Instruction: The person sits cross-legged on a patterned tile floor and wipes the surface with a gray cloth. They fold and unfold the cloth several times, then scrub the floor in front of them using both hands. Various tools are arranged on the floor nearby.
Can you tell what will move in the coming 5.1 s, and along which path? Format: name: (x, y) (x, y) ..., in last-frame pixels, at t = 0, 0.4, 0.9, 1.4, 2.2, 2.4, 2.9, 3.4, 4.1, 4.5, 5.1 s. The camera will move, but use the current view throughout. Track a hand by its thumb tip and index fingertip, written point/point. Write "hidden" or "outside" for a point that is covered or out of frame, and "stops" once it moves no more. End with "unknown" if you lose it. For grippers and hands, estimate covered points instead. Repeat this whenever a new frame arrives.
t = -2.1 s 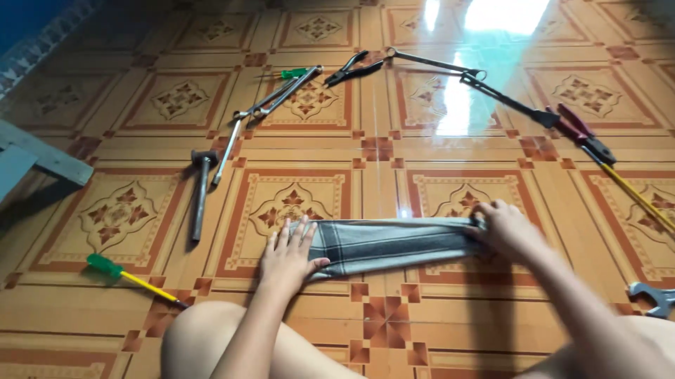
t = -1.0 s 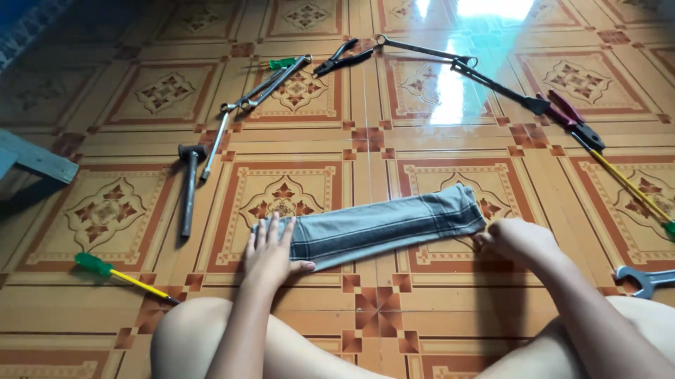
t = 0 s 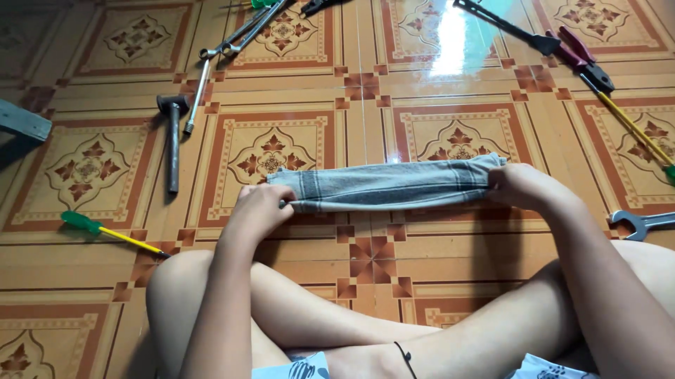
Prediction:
gray striped cloth: (388, 186) (391, 169) (395, 202) (424, 196) (404, 188) (406, 180) (421, 190) (347, 114) (506, 137) (409, 141) (358, 152)
left hand: (288, 212)/(290, 202) (280, 165)/(277, 166) (319, 167)/(310, 160) (403, 228)/(395, 173) (344, 170)/(340, 179) (395, 174)/(393, 169) (284, 170)/(265, 163) (290, 146)/(253, 132) (278, 137)/(248, 121) (274, 141)/(248, 124) (274, 132)/(249, 117)
right hand: (490, 197)/(493, 190) (506, 141)/(504, 140) (469, 149)/(460, 151) (427, 178)/(412, 153) (457, 156)/(456, 147) (418, 161)/(417, 152) (416, 181)/(437, 146) (321, 121)/(335, 89) (473, 133)/(491, 113) (419, 158)/(402, 139) (361, 187)/(354, 163)

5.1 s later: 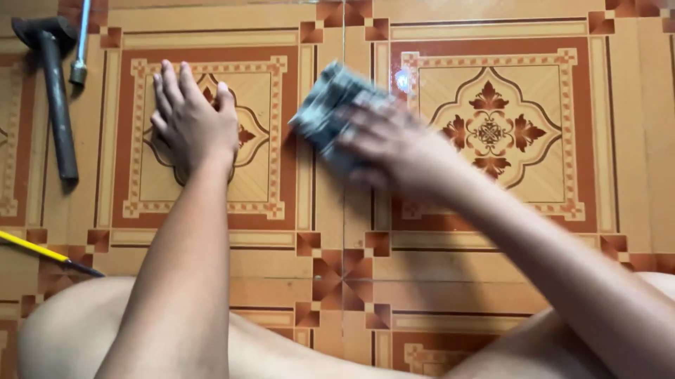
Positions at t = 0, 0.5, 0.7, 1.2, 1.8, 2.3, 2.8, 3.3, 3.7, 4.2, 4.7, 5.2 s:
gray striped cloth: (343, 118) (388, 80) (386, 84) (342, 169) (391, 137) (403, 139) (587, 34) (547, 9) (304, 192) (482, 58) (482, 17) (334, 283)
left hand: (221, 87)/(180, 64) (222, 96)/(180, 73) (217, 95)/(173, 69) (216, 97)/(173, 73) (215, 97)/(173, 75) (215, 99)/(172, 77) (215, 99)/(169, 77) (212, 99)/(168, 77) (216, 98)/(172, 75) (215, 102)/(171, 79) (210, 99)/(164, 77) (217, 98)/(175, 75)
right hand: (346, 175)/(338, 132) (368, 158)/(362, 100) (405, 129)/(397, 102) (366, 177)/(340, 130) (370, 153)/(380, 109) (365, 165)/(375, 132) (505, 74)/(506, 34) (498, 47)/(514, 9) (323, 248)/(289, 223) (436, 127)/(458, 51) (476, 38)/(493, 7) (333, 258)/(338, 240)

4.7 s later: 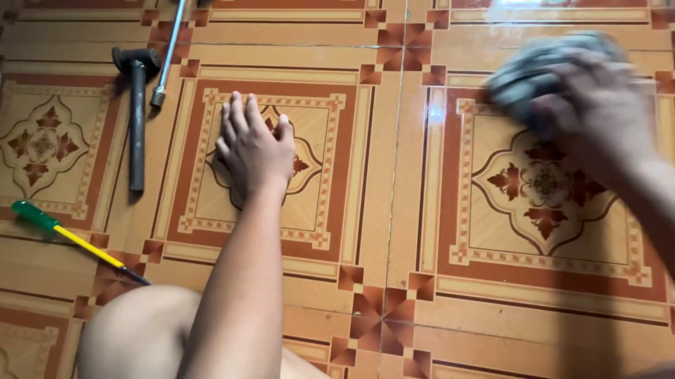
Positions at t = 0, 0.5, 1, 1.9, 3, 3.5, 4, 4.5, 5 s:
gray striped cloth: (551, 80) (377, 307) (421, 223) (402, 184) (557, 80) (521, 99) (483, 119) (444, 140) (478, 140)
left hand: (283, 119)/(248, 95) (290, 118)/(257, 94) (283, 123)/(250, 100) (290, 119)/(257, 96) (580, 105)/(596, 58) unknown
right hand: (543, 98)/(562, 73) (377, 283)/(383, 266) (407, 222)/(414, 215) (399, 163)/(403, 151) (577, 155)/(620, 127) (591, 166)/(632, 132) (586, 161)/(627, 132) (590, 137)/(634, 111) (505, 139)/(543, 90)

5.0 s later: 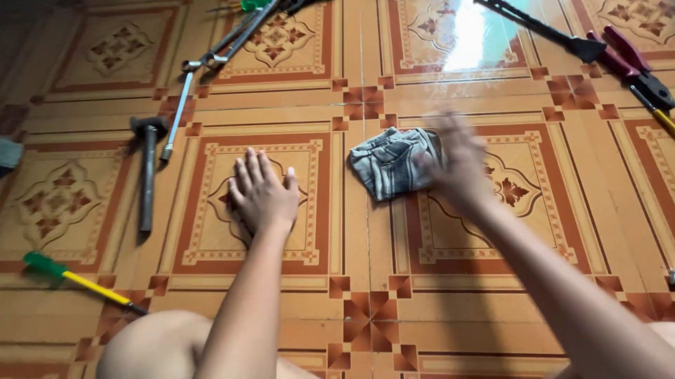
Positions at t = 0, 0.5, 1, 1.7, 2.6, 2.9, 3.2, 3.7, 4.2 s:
gray striped cloth: (395, 163) (457, 173) (362, 201) (440, 141) (432, 77) (449, 92) (447, 140) (393, 201) (453, 139)
left hand: (290, 170)/(261, 149) (283, 173)/(248, 154) (272, 168)/(237, 147) (266, 169)/(234, 148) (263, 191)/(235, 182) unknown
right hand: (414, 159)/(435, 119) (456, 191)/(482, 161) (379, 222)/(366, 185) (428, 164)/(435, 146) (402, 86)/(432, 61) (425, 99)/(454, 75) (415, 160)/(435, 125) (390, 227)/(393, 189) (425, 164)/(449, 139)

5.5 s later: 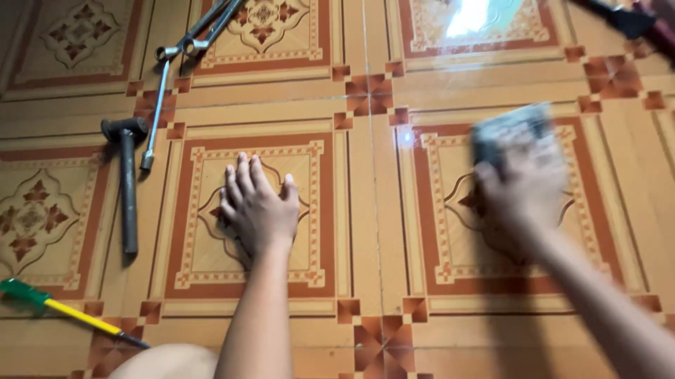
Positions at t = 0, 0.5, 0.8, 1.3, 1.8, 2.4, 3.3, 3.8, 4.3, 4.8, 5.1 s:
gray striped cloth: (515, 142) (586, 136) (338, 233) (342, 221) (421, 164) (350, 206) (577, 121) (395, 165) (342, 248) (319, 301) (407, 240)
right hand: (464, 177)/(481, 149) (523, 153)/(551, 128) (369, 260)/(339, 229) (381, 244)/(357, 214) (416, 206)/(426, 169) (369, 245)/(361, 204) (520, 143)/(543, 118) (449, 190)/(399, 167) (378, 232)/(364, 211) (369, 289)/(366, 273) (486, 181)/(497, 181)

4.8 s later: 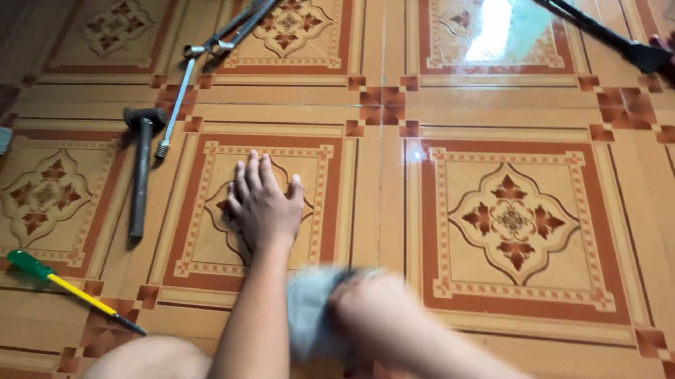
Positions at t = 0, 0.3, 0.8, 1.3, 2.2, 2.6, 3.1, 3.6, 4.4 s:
gray striped cloth: (322, 311) (417, 257) (399, 320) (370, 248) (461, 165) (374, 208) (412, 189) (581, 161) (390, 159)
right hand: (374, 304)/(372, 288) (504, 204)/(516, 205) (390, 261)/(377, 244) (372, 244)/(371, 216) (466, 175)/(494, 134) (366, 240)/(372, 188) (396, 247)/(399, 195) (501, 172)/(525, 167) (419, 185)/(442, 154)

